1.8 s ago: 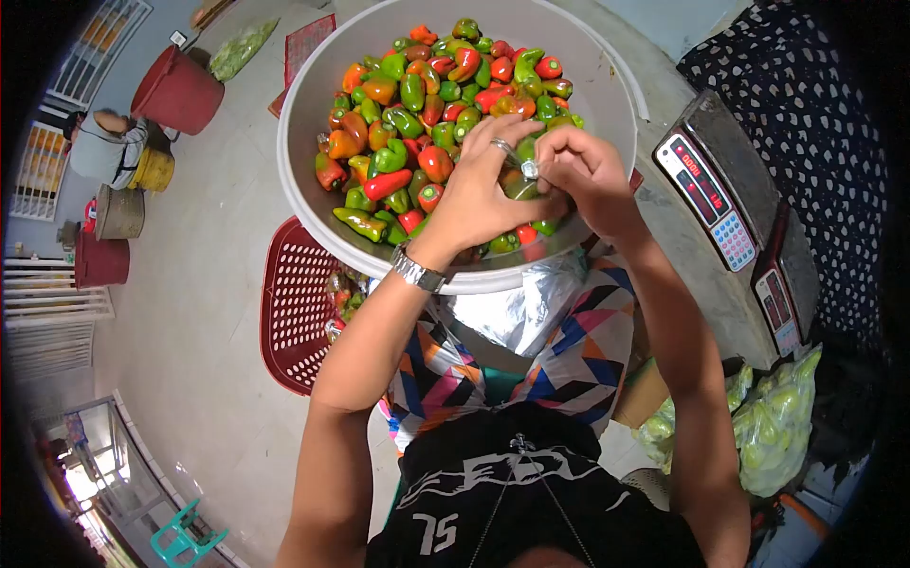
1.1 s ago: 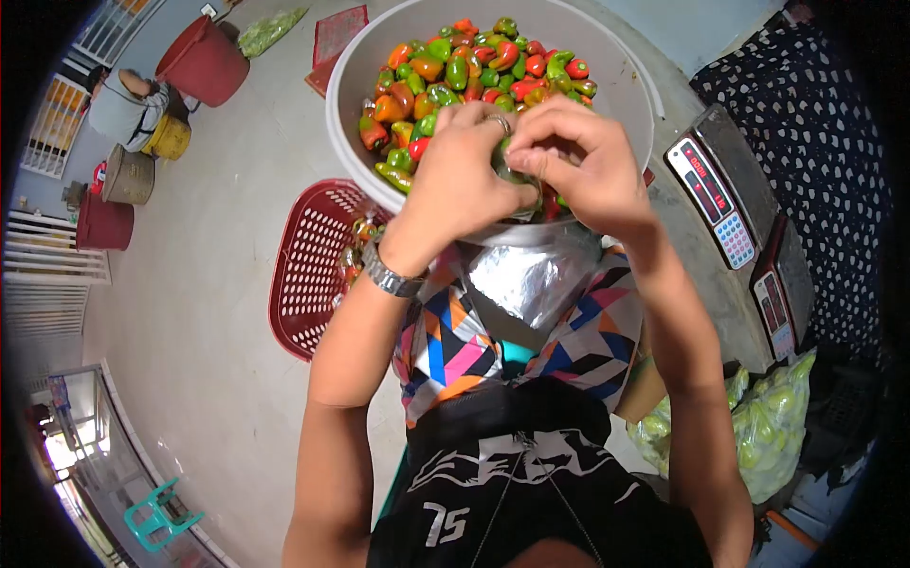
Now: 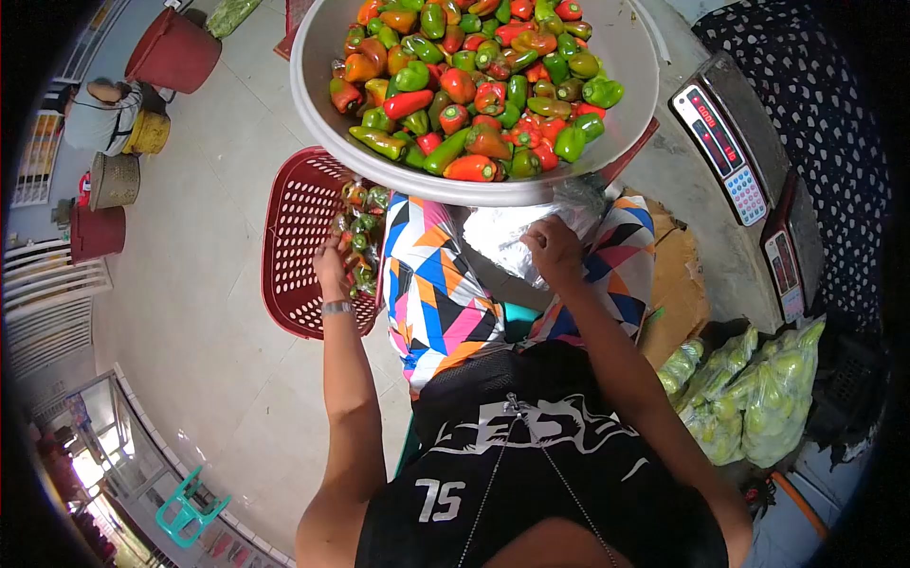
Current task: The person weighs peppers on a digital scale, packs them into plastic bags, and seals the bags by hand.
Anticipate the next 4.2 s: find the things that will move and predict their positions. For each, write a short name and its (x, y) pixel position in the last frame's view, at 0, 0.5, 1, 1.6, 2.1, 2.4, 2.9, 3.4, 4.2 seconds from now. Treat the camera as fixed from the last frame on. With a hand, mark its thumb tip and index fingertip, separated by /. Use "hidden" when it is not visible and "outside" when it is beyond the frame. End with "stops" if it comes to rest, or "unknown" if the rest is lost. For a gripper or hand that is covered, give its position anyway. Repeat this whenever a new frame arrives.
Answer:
clear plastic bag: hidden (572, 231) (601, 223) (683, 239) (663, 230) (628, 246) (548, 258) (551, 263) (544, 259)
left hand: (335, 234)/(342, 235) (545, 236)/(550, 221) (531, 218)/(533, 208) (519, 224)/(509, 223) (520, 300)/(514, 273) (606, 218)/(604, 185) (554, 210)/(537, 212) (544, 211)/(537, 200) (516, 199)/(511, 209)
right hand: (523, 240)/(533, 233) (584, 253)/(584, 245) (617, 240)/(616, 237) (729, 267)/(723, 256) (702, 244)/(686, 219) (675, 243)/(633, 233) (583, 197)/(586, 200) (569, 211)/(570, 211) (576, 219)/(590, 190)

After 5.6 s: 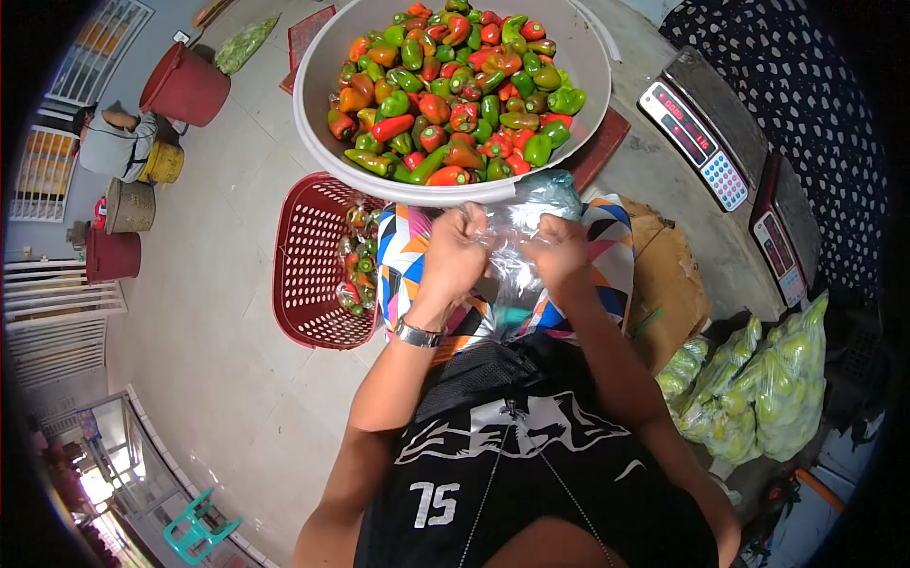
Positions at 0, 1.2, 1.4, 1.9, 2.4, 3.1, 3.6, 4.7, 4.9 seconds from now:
clear plastic bag: (512, 253) (534, 231) (534, 230) (539, 235) (544, 223) (538, 209) (541, 207) (536, 127) (521, 120)
left hand: (489, 239)/(480, 228) (486, 237)/(517, 223) (504, 225)/(513, 198) (492, 237)/(501, 228) (498, 232)/(510, 215) (506, 231)/(517, 201) (513, 228)/(526, 196) (504, 168)/(509, 132) (499, 148)/(513, 117)
right hand: (522, 241)/(550, 248) (568, 228)/(568, 209) (558, 240)/(556, 208) (585, 232)/(583, 212) (593, 220)/(597, 202) (564, 215)/(560, 188) (558, 224)/(565, 191) (549, 183)/(555, 85) (532, 163)/(531, 91)

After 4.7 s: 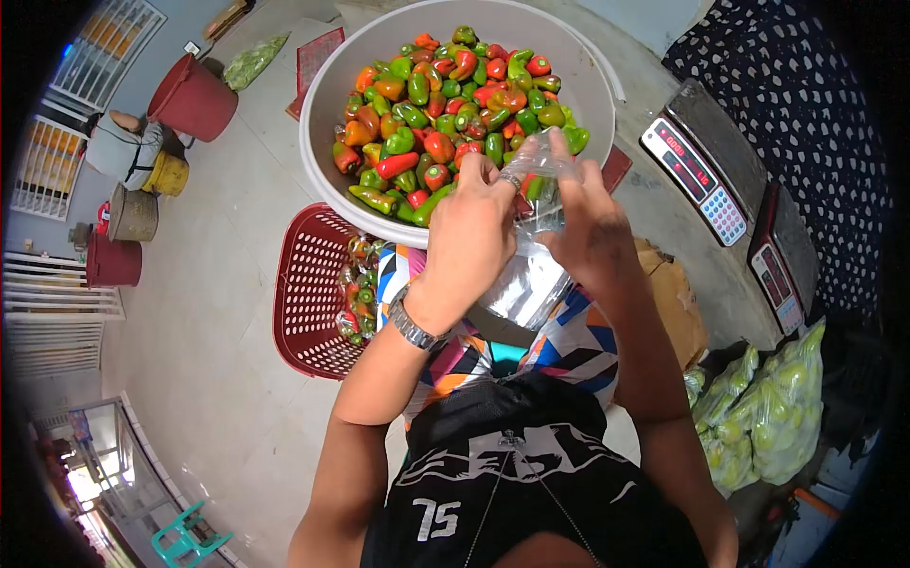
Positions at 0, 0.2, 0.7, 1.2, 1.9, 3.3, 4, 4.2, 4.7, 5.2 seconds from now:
clear plastic bag: (540, 177) (526, 170) (487, 172) (460, 173) (389, 150) (394, 152) stops
large orange-red pepper: (508, 99) (508, 99) (508, 99) (508, 99) (474, 39) hidden (715, 127) stops
left hand: (507, 218)/(514, 182) (504, 198)/(518, 168) (465, 195)/(466, 180) (434, 190)/(435, 169) (382, 170)/(365, 143) (388, 164)/(381, 150) (387, 169)/(384, 155) (388, 166)/(385, 155) (386, 168)/(386, 157) (386, 172)/(384, 166)
right hand: (551, 232)/(561, 136) (535, 212)/(537, 140) (510, 203)/(507, 167) (478, 176)/(473, 162) (464, 36)/(472, 37) (700, 117)/(714, 114) (452, 59)/(445, 39) (401, 85)/(418, 65) (422, 110)/(422, 77) (520, 39)/(513, 30)

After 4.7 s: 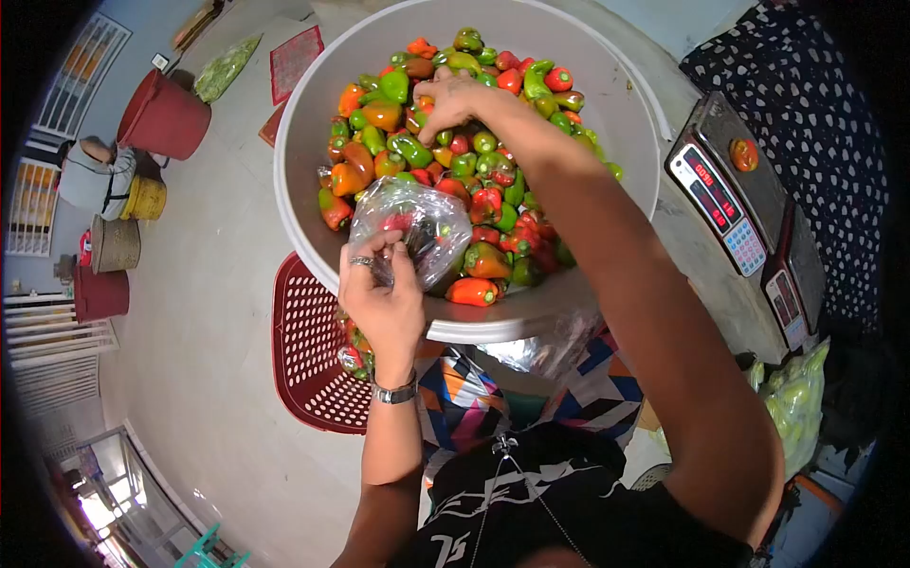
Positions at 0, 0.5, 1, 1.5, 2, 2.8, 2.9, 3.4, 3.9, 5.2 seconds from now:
clear plastic bag: (411, 230) (404, 231) (406, 228) (406, 227) (404, 228) (407, 230) (407, 227) (407, 229) (348, 239) (374, 236)
green pepper: hidden (588, 94) (754, 195) (748, 188) stops
orange-green pepper: hidden (571, 58) (768, 182) (756, 178) (764, 188) stops
dark red and green pepper: hidden hidden hidden hidden hidden (777, 201) (777, 201) (775, 204) (681, 169) hidden
left hand: (395, 250)/(394, 236) (394, 250)/(391, 243) (398, 247)/(397, 242) (398, 246)/(397, 241) (394, 244)/(391, 239) (401, 245)/(397, 241) (400, 244)/(396, 240) (398, 246)/(395, 240) (359, 257)/(351, 251) (372, 250)/(365, 245)
right hand: (425, 144)/(420, 97) (567, 68)/(549, 49) (749, 182)/(771, 172) (739, 178)/(766, 169) (786, 177)/(807, 171) (778, 202)/(789, 197) (773, 206)/(784, 197) (772, 204)/(787, 200) (678, 176)/(670, 157) (446, 146)/(461, 115)

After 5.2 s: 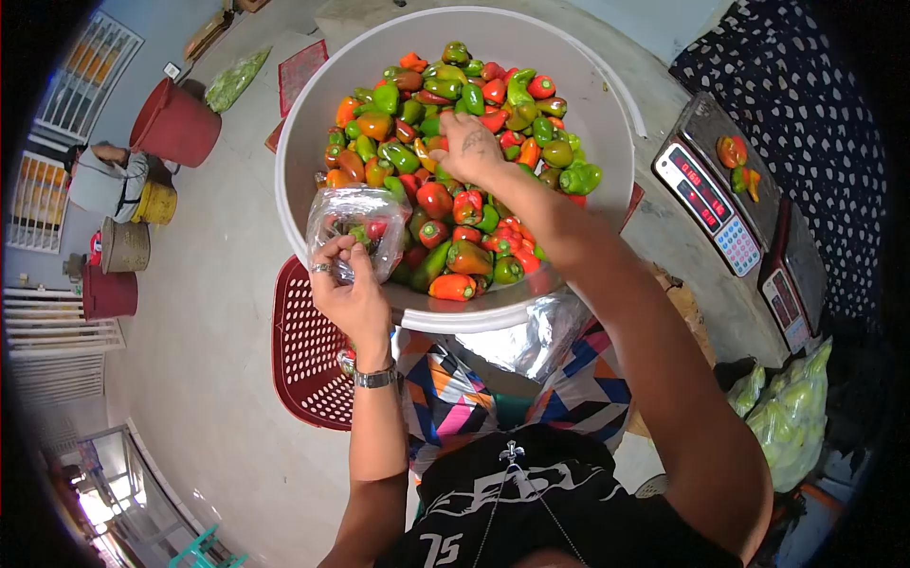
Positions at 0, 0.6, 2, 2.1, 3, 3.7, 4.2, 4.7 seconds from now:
clear plastic bag: (357, 231) (355, 230) (359, 229) (358, 229) (361, 229) (357, 233) (308, 236) (318, 235)
orange-green pepper: (752, 183) (752, 183) (752, 183) (752, 183) (752, 177) (589, 138) (546, 151) (551, 168)
slender red pepper: (438, 143) (757, 219) (753, 205) stops
left hand: (355, 244)/(349, 239) (356, 246)/(351, 240) (357, 247)/(353, 239) (357, 246)/(352, 238) (360, 243)/(355, 239) (354, 246)/(351, 240) (335, 251)/(293, 239) (340, 250)/(301, 235)
right hand: (431, 153)/(446, 123) (767, 213)/(760, 204) (753, 209)/(770, 210) (753, 207)/(769, 209) (752, 179)/(757, 181) (590, 139)/(584, 118) (562, 155)/(565, 143) (429, 165)/(430, 149)

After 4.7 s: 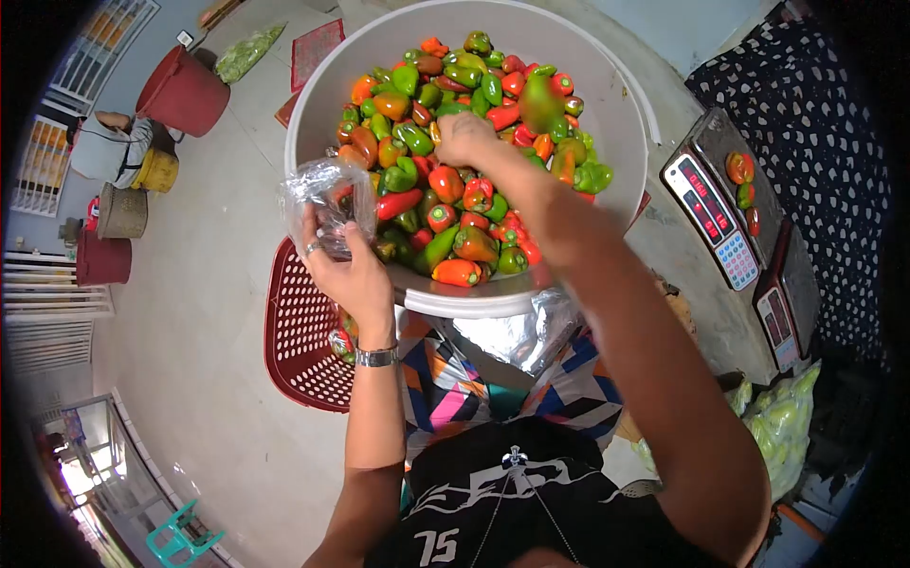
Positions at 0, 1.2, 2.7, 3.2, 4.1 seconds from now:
clear plastic bag: (328, 207) (344, 197) (380, 208) (392, 206) (500, 214)
green pepper: (745, 195) (745, 195) (746, 196) (740, 193) (534, 206)
slender red pepper: (752, 222) (752, 222) (755, 220) (749, 202) (547, 262)
left hand: (350, 225)/(311, 207) (360, 221)/(329, 198) (369, 217)/(362, 199) (377, 215)/(375, 201) (517, 253)/(511, 204)
right hand: (443, 149)/(445, 134) (761, 194)/(761, 194) (748, 190)/(778, 196) (731, 196)/(751, 188) (524, 234)/(519, 242)

